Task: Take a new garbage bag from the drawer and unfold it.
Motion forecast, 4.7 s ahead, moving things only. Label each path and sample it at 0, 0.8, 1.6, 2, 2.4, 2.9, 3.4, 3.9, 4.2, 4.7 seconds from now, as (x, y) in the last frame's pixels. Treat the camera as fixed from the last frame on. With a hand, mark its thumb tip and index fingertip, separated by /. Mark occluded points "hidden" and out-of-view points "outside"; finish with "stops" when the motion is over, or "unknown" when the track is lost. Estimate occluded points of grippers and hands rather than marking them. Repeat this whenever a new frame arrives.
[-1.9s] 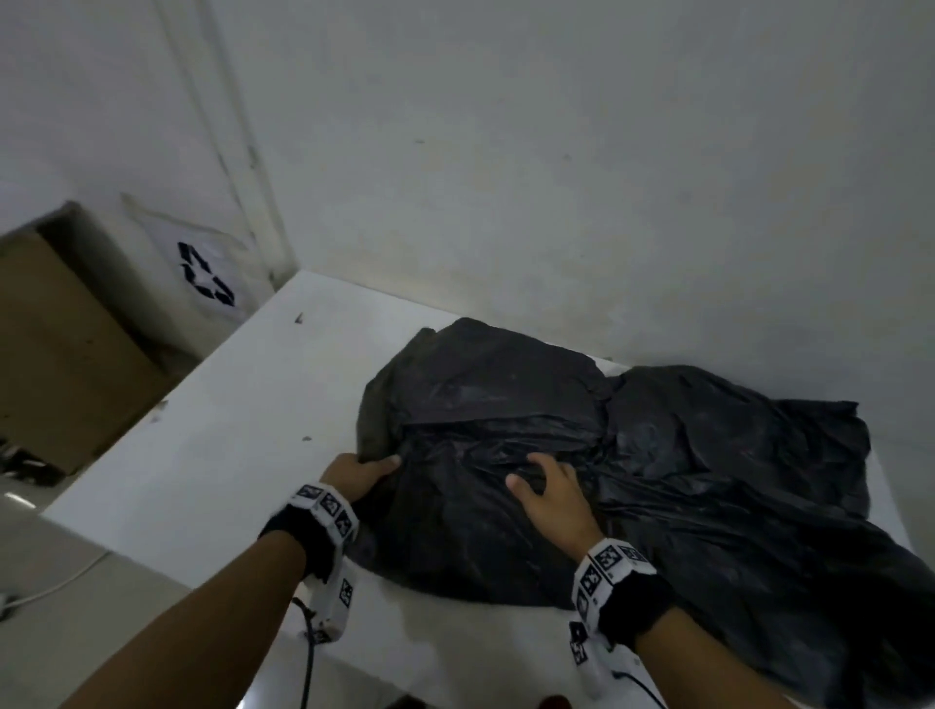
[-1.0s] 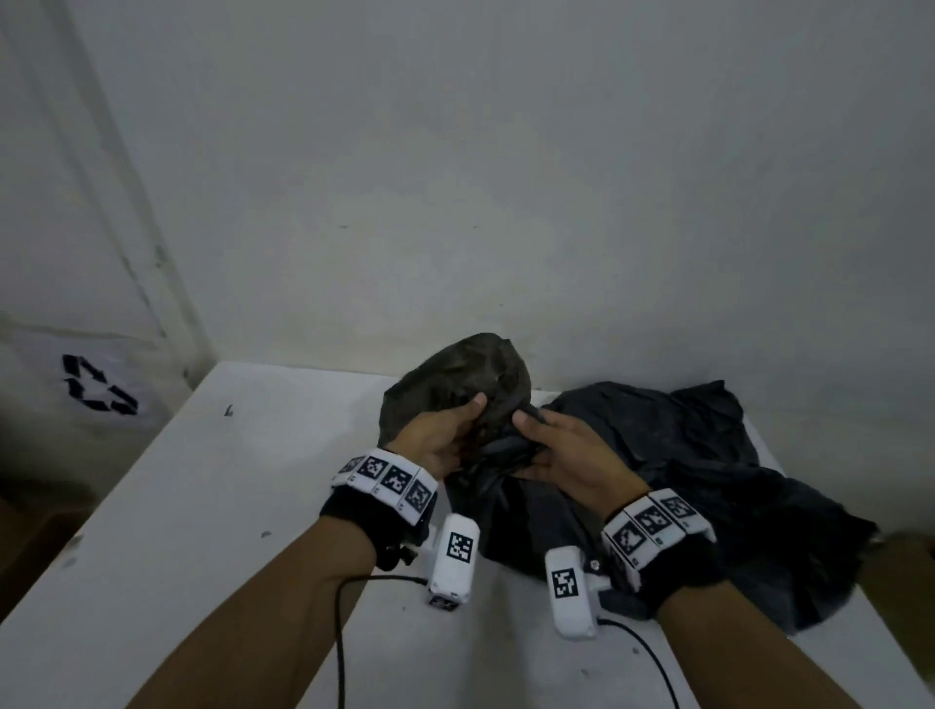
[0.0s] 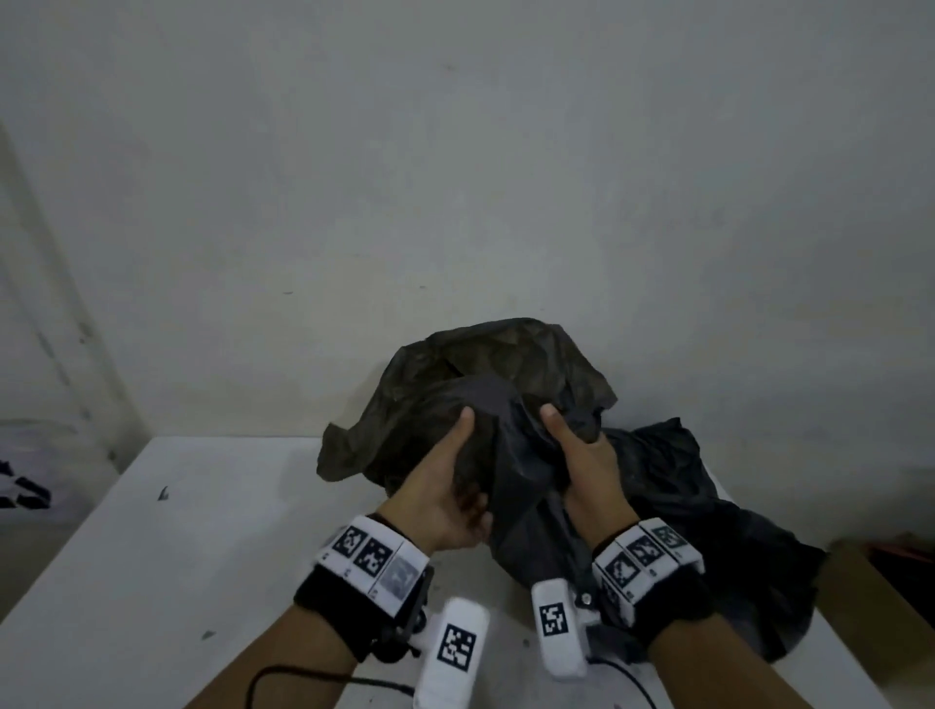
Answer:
black garbage bag: (519, 453) (521, 427) (539, 460) (524, 458) (495, 474) (509, 484) (508, 452) (514, 488) (520, 507) (512, 444)
left hand: (481, 407)/(509, 463) (459, 387)/(483, 373) (430, 410)/(480, 419) (457, 371)/(482, 399) (403, 367)/(451, 383) (446, 429)/(474, 460) (385, 380)/(414, 364) (448, 384)/(479, 391) (429, 402)/(441, 425) (326, 334)/(368, 337)
right hand: (543, 408)/(544, 401) (601, 406)/(568, 392) (677, 440)/(595, 435) (588, 385)/(597, 356) (566, 395)/(512, 430) (575, 373)/(538, 400) (669, 418)/(624, 430) (557, 410)/(612, 367) (562, 421)/(573, 446) (721, 330)/(630, 342)

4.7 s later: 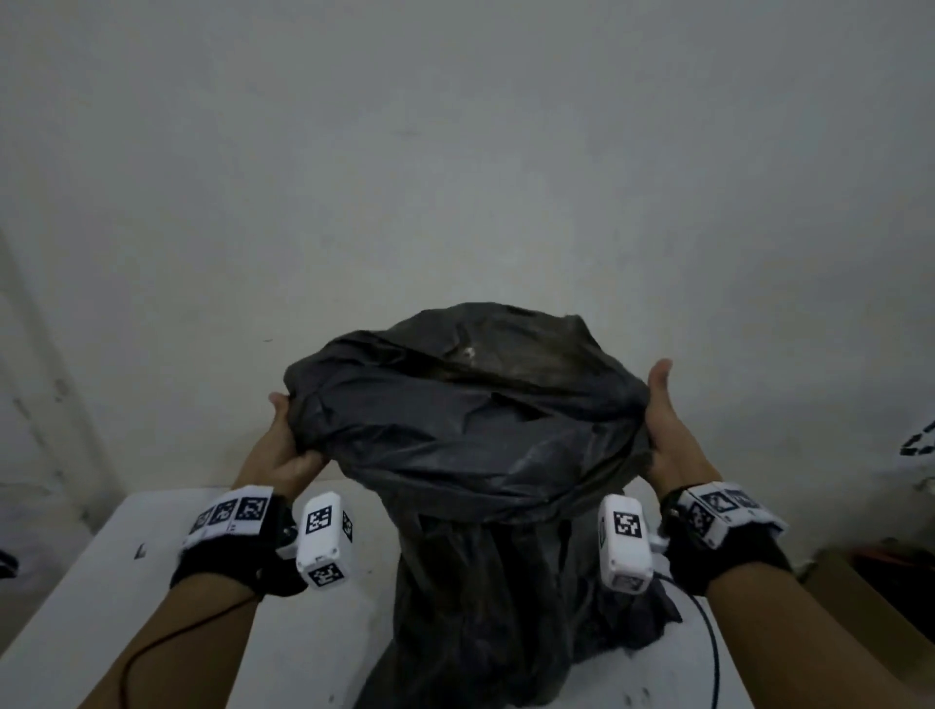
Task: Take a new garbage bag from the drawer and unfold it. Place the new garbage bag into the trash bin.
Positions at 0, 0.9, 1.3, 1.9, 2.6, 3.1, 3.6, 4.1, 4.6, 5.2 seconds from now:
black garbage bag: (482, 475) (472, 510) (477, 483) (493, 453) (539, 466) (708, 574) outside outside outside (880, 529)
left hand: (301, 383)/(342, 382) (348, 440)/(367, 450) (364, 402)/(359, 396) (364, 381)/(382, 371) (450, 363)/(470, 390) (625, 421)/(657, 464) (844, 442)/(892, 484) (855, 393)/(897, 417) (861, 361)/(824, 346) (835, 516)/(797, 513)
right hand: (666, 357)/(586, 372) (578, 397)/(559, 426) (608, 362)/(587, 367) (620, 324)/(593, 344) (784, 362)/(743, 400) (907, 626)/outside outside outside outside (910, 468)/(865, 490)

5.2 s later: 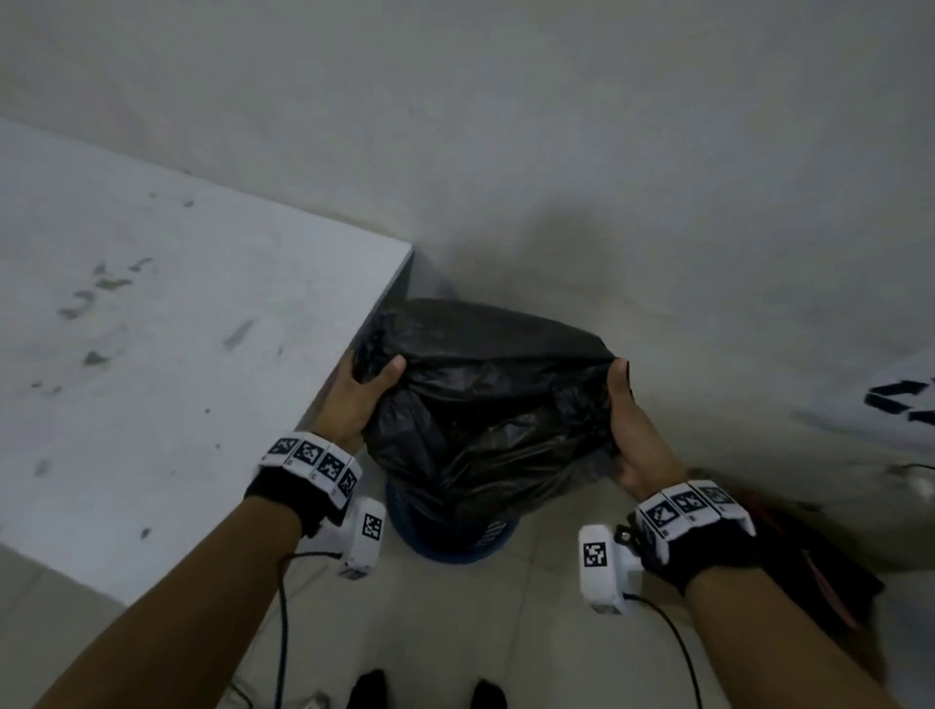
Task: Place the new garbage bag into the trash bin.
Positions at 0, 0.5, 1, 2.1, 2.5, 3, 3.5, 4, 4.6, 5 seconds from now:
black garbage bag: (489, 409) (463, 486) (458, 489) (473, 504) (465, 510) (462, 489) (451, 504) (460, 493) (448, 502) (456, 512)
left hand: (406, 356)/(398, 338) (419, 454)/(414, 454) (444, 471)/(449, 452) (442, 480)/(413, 461) (442, 481)/(438, 463) (416, 462)/(406, 457) (411, 462)/(404, 455) (414, 464)/(408, 455) (406, 462)/(399, 456) (415, 460)/(406, 463)
right hand: (607, 353)/(575, 372) (513, 460)/(508, 476) (502, 478)/(497, 490) (512, 489)/(520, 490) (498, 490)/(497, 487) (502, 479)/(516, 472) (467, 503)/(467, 491) (526, 489)/(529, 486) (487, 491)/(488, 487) (465, 540)/(463, 516)

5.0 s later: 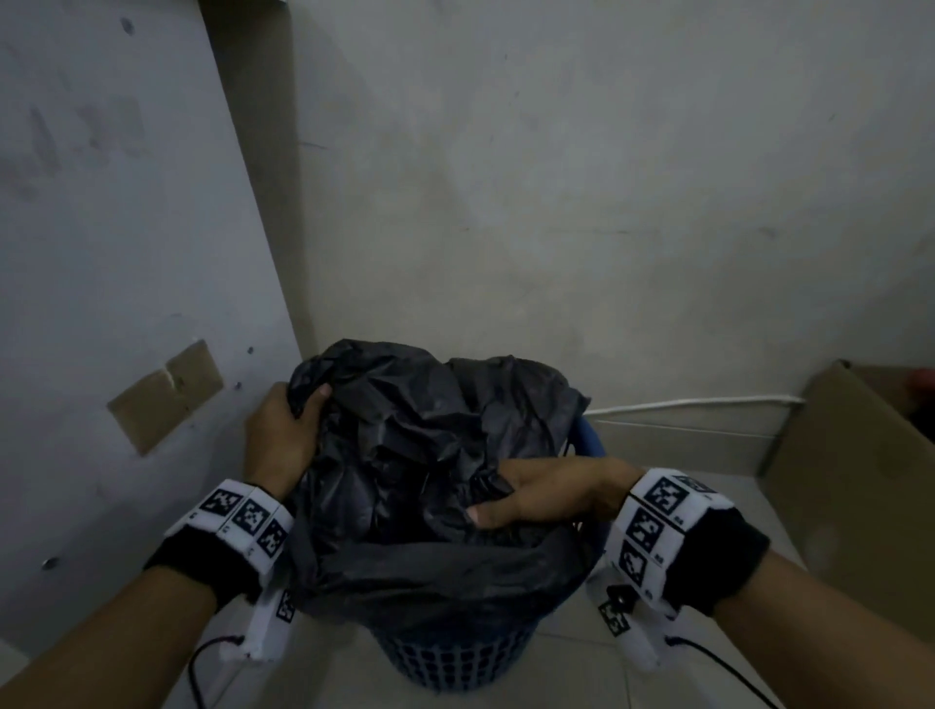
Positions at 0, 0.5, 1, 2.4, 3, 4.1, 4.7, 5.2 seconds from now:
black garbage bag: (431, 482) (424, 486) (437, 507) (445, 516) (442, 499) (427, 466) (398, 461) (401, 455)
blue plastic mesh trash bin: (456, 640) (456, 640) (456, 640) (456, 640) (456, 640) (456, 640) (497, 448) (480, 560)
left hand: (328, 380)/(313, 408) (333, 419)/(296, 415) (329, 437)/(313, 437) (306, 533)/(358, 516) (293, 503)/(268, 492) (427, 550)/(401, 543) (425, 519)/(405, 502) (411, 504)/(392, 509)
right hand: (461, 516)/(450, 491) (508, 496)/(529, 484) (537, 517)/(551, 516) (635, 446)/(598, 463) (629, 427)/(591, 432) (587, 464)/(592, 481) (519, 426)/(512, 451) (507, 387)/(505, 424)

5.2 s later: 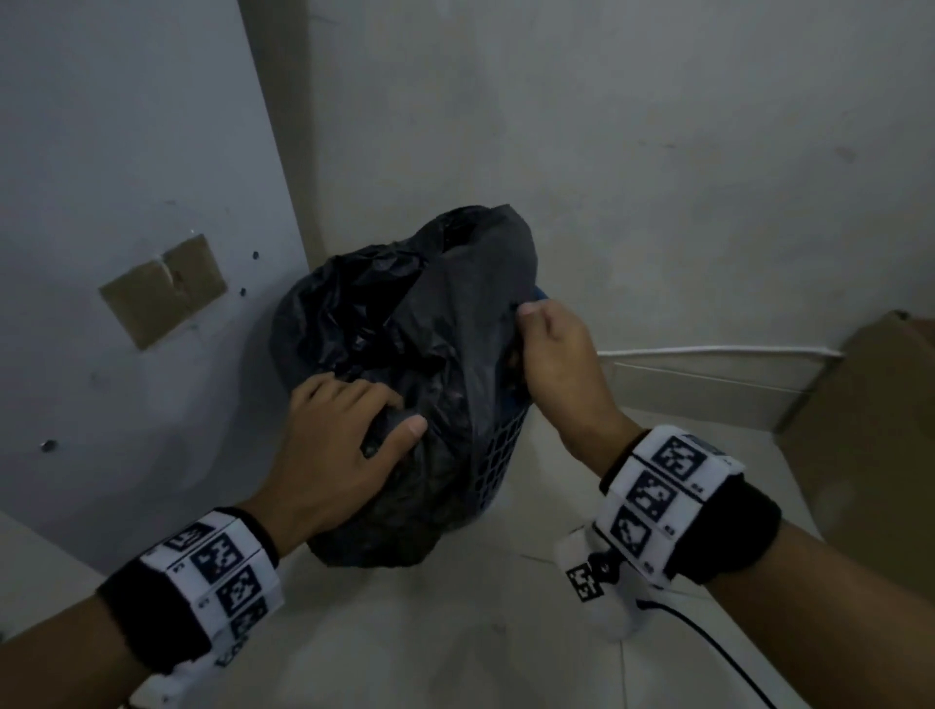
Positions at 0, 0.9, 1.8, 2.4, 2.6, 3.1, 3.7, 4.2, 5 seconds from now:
black garbage bag: (409, 365) (435, 358) (430, 363) (379, 354) (385, 354) (388, 352) (393, 368) (414, 378) (412, 379)
blue plastic mesh trash bin: (494, 453) (432, 500) stops
left hand: (417, 414)/(397, 422) (384, 407)/(366, 422) (295, 373)/(309, 368) (450, 414)/(443, 420) (431, 385)/(429, 408) (418, 394)/(407, 411) (370, 387)/(349, 414) (463, 415)/(428, 377) (446, 432)/(415, 397)
right hand: (529, 301)/(523, 341) (517, 305)/(504, 327) (532, 352)/(518, 364) (523, 337)/(511, 344) (498, 322)/(505, 331) (546, 288)/(504, 296) (494, 359)/(487, 356) (574, 329)/(545, 378) (545, 326)/(527, 350)

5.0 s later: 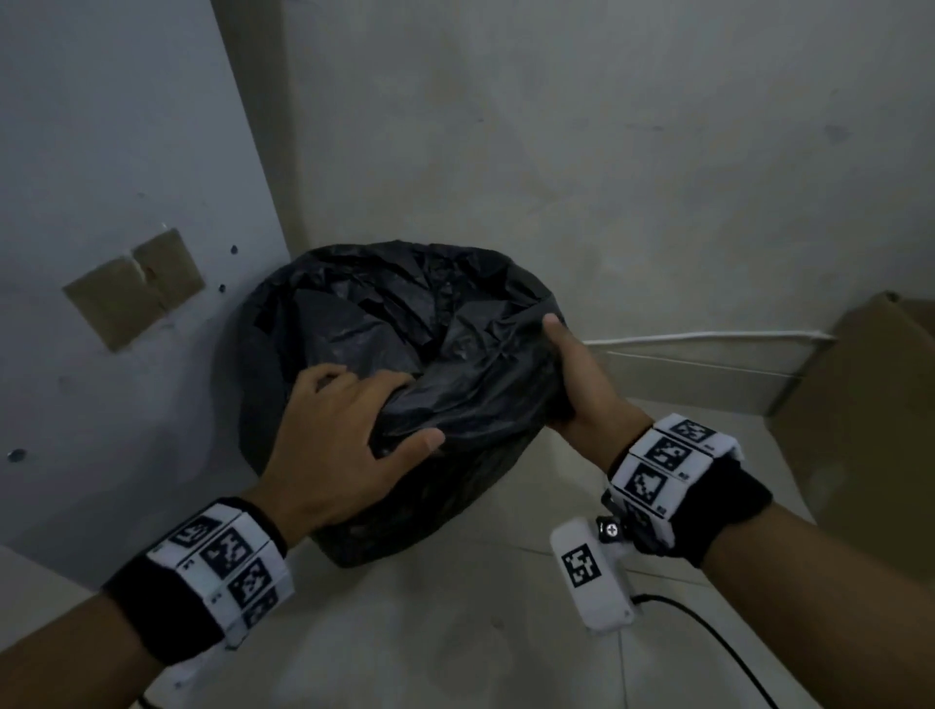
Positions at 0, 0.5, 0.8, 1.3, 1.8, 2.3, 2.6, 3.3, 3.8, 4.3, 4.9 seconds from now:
black garbage bag: (402, 373) (406, 378) (405, 361) (389, 371) (391, 367) (383, 381) (370, 381) (463, 385) (482, 351) (621, 369) (542, 403)
blue plastic mesh trash bin: (416, 499) (416, 499) (416, 499) (416, 499) (416, 499) (416, 499) (416, 499) (448, 427) (470, 378) (592, 409) (522, 451)
left hand: (438, 426)/(405, 391) (415, 396)/(407, 359) (431, 410)/(404, 414) (319, 452)/(297, 457) (348, 454)/(361, 446) (308, 471)/(264, 485) (238, 429)/(240, 437) (358, 327)/(345, 343) (392, 300)/(386, 281) (480, 299)/(486, 277) (465, 309)/(475, 283)
right hand: (537, 315)/(519, 339) (577, 339)/(537, 376) (549, 377)/(532, 379) (504, 399)/(512, 407) (519, 430)/(534, 381) (533, 385)/(533, 361) (460, 349)/(478, 335) (439, 463)/(460, 453) (474, 377)/(454, 308) (466, 414)/(488, 295) (493, 444)/(485, 332)

